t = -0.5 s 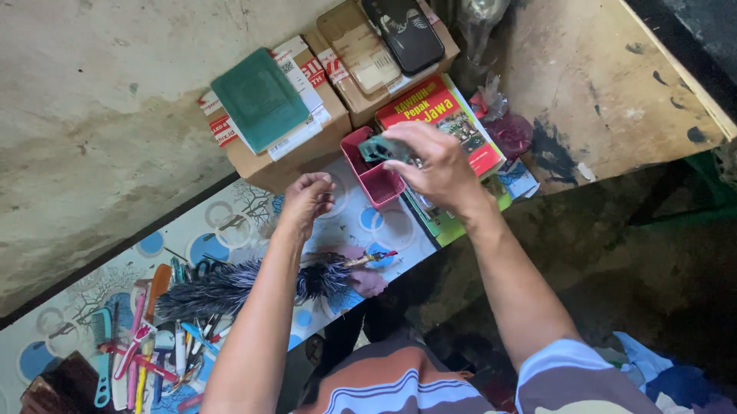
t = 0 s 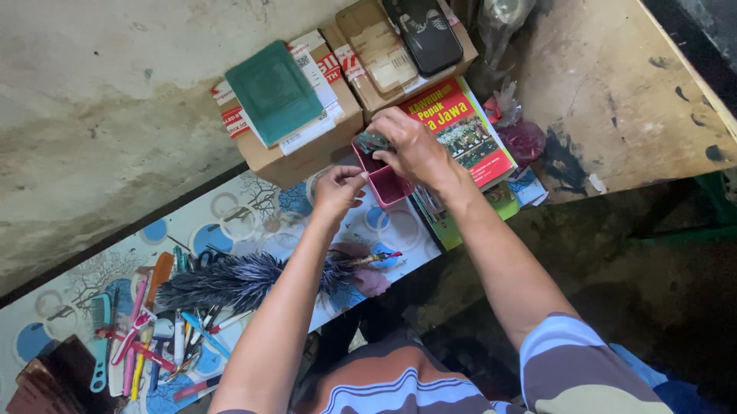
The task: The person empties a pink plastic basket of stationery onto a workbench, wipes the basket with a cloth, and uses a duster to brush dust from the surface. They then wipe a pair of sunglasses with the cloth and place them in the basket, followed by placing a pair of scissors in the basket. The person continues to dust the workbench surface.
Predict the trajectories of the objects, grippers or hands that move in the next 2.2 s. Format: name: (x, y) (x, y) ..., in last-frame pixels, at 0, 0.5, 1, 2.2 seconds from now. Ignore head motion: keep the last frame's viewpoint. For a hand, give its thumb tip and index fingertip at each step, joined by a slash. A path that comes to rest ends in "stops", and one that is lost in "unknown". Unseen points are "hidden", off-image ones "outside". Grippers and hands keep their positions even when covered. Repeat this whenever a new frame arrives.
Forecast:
right hand: (377, 157)/(371, 128) (374, 160)/(364, 136) (371, 161)/(359, 138) (413, 135)/(416, 117)

